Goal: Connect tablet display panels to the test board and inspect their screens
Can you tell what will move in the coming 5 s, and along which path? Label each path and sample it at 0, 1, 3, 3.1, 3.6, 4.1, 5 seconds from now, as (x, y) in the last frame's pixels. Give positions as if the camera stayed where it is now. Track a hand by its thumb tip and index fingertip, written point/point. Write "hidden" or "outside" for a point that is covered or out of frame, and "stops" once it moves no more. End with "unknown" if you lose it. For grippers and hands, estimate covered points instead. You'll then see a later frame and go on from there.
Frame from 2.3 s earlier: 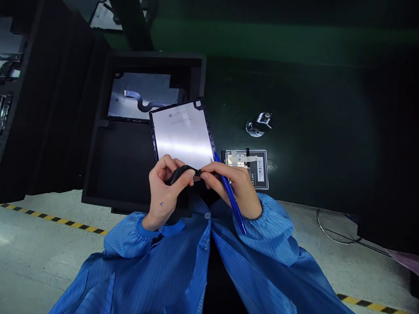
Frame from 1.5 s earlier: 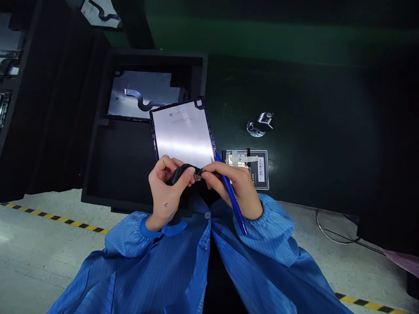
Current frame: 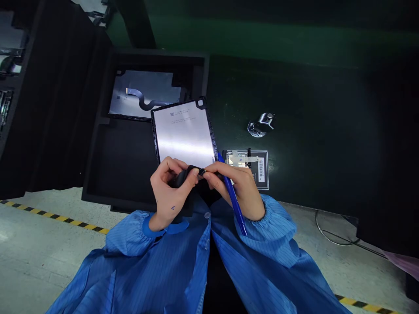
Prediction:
tablet display panel: (185, 145) (185, 147) (152, 150) (163, 154) (193, 167) (196, 173) (201, 172)
blue marker pen: (232, 194) (287, 205) (290, 189) (281, 173) (267, 168) (288, 220) (356, 195)
clear protective film: hidden hidden (152, 150) (163, 154) (192, 166) (196, 172) (201, 171)
left hand: (199, 170)/(182, 178) (154, 175)/(150, 157) (125, 172)/(135, 173) (133, 173)/(140, 172) (159, 177)/(165, 180) (162, 186)/(165, 185) (166, 189)/(171, 184)
right hand: (202, 174)/(203, 181) (260, 177)/(246, 147) (257, 169)/(253, 160) (264, 157)/(258, 155) (255, 154)/(249, 152) (259, 191)/(260, 186) (311, 154)/(288, 137)

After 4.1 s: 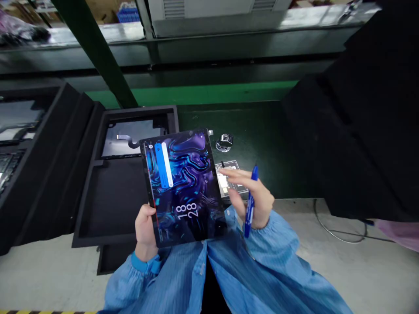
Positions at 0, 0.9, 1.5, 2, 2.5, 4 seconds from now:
tablet display panel: (183, 188) (186, 186) (189, 187) (188, 188) (190, 189) (193, 187)
blue marker pen: (251, 201) (267, 168) (238, 160) (230, 152) (241, 153) (237, 141)
left hand: (155, 206)/(158, 205) (159, 208)/(163, 203) (161, 206)/(165, 202) (160, 210)/(164, 206) (161, 210)/(164, 209) (166, 210)/(167, 205)
right hand: (229, 187)/(225, 181) (241, 152)/(226, 145) (214, 150)/(214, 146) (195, 169)/(233, 104) (219, 141)/(222, 148) (199, 133)/(213, 150)

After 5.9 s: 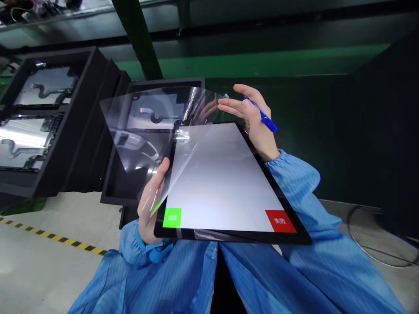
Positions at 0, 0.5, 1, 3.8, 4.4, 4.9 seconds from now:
blue marker pen: (261, 114) (272, 115) (276, 115) (244, 103) (237, 77) (246, 82)
clear protective film: (160, 140) (157, 142) (166, 137) (161, 154) (161, 138) (151, 133)
right hand: (246, 94)/(231, 89) (255, 94)/(245, 83) (261, 94)/(251, 81) (182, 108)/(132, 24) (198, 93)/(177, 46) (215, 92)/(209, 44)

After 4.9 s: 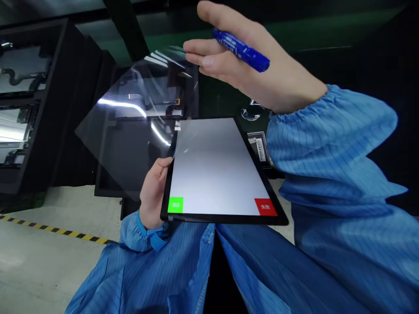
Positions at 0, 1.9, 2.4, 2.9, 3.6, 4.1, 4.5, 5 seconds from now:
tablet display panel: (215, 164) (210, 151) (202, 137) (199, 143) (203, 144) (206, 145) (211, 156) (201, 143)
blue marker pen: (241, 50) hidden hidden (307, 45) (292, 79) (282, 75) (203, 74) (302, 119)
clear protective film: (137, 118) hidden hidden (304, 118) (208, 147) (206, 145) (211, 156) (201, 141)
left hand: (174, 161)/(181, 151) (165, 165)/(176, 153) (162, 160)/(164, 155) (168, 156)/(165, 160) (167, 160)/(176, 149) (162, 147)/(181, 147) (181, 152)/(186, 151) (169, 154)/(176, 152)

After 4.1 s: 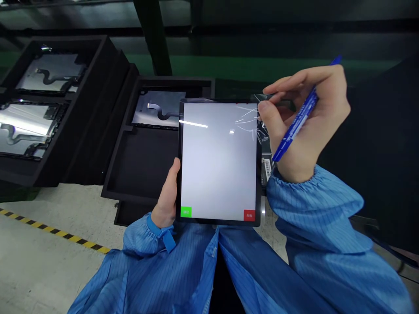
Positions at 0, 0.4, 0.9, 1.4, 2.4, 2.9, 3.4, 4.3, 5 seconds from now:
tablet display panel: (219, 160) (222, 171) (215, 157) (221, 158) (224, 164) (224, 166) (224, 165) (224, 167) (213, 155)
blue marker pen: (304, 113) (243, 109) (319, 152) (307, 144) (295, 203) (244, 152) (252, 186) (221, 165) (287, 145)
clear protective film: (224, 162) (222, 171) (215, 156) (226, 155) (211, 158) (210, 165) (189, 159) (206, 127) (213, 155)
left hand: (178, 157)/(194, 159) (195, 164)/(198, 163) (184, 164)/(188, 163) (187, 170)/(192, 161) (188, 172)/(197, 162) (189, 172)/(192, 169) (186, 172)/(194, 161) (189, 174)/(198, 162) (185, 167)/(191, 156)
right hand: (261, 108)/(278, 93) (218, 110)/(195, 57) (286, 121)/(269, 123) (264, 126)/(268, 135) (234, 185)/(236, 183) (220, 153)/(217, 153) (211, 174)/(201, 168) (203, 176)/(182, 134) (256, 139)/(246, 103)

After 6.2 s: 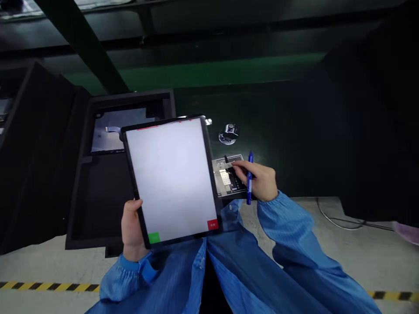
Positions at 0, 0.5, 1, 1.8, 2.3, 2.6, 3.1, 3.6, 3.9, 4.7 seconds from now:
tablet display panel: (173, 181) (167, 182) (140, 154) (167, 181) (171, 178) (172, 178) (174, 178) (172, 181) (180, 91) (167, 56)
blue marker pen: (249, 178) (244, 173) (233, 169) (243, 137) (222, 163) (219, 166) (237, 153) (248, 130) (248, 129) (247, 152)
clear protective film: (173, 181) (167, 182) (140, 154) hidden hidden hidden hidden hidden hidden hidden
orange ribbon cable: hidden hidden hidden (220, 166) (207, 172) (202, 167) (210, 168) (223, 170) stops
left hand: (142, 198)/(144, 197) (135, 196)/(143, 185) (150, 193)/(153, 191) (146, 173)/(158, 157) (189, 167)/(194, 158) (188, 169)/(190, 171) (156, 162)/(160, 169) (156, 183)/(154, 176) (140, 96)/(134, 92) (149, 141)/(149, 137)
right hand: (235, 165)/(231, 164) (232, 162)/(227, 161) (201, 174)/(201, 174) (214, 146)/(228, 133) (193, 167)/(209, 158) (195, 169)/(206, 162) (209, 153)/(219, 150) (228, 122)/(233, 120) (230, 119)/(233, 119) (222, 146)/(222, 144)

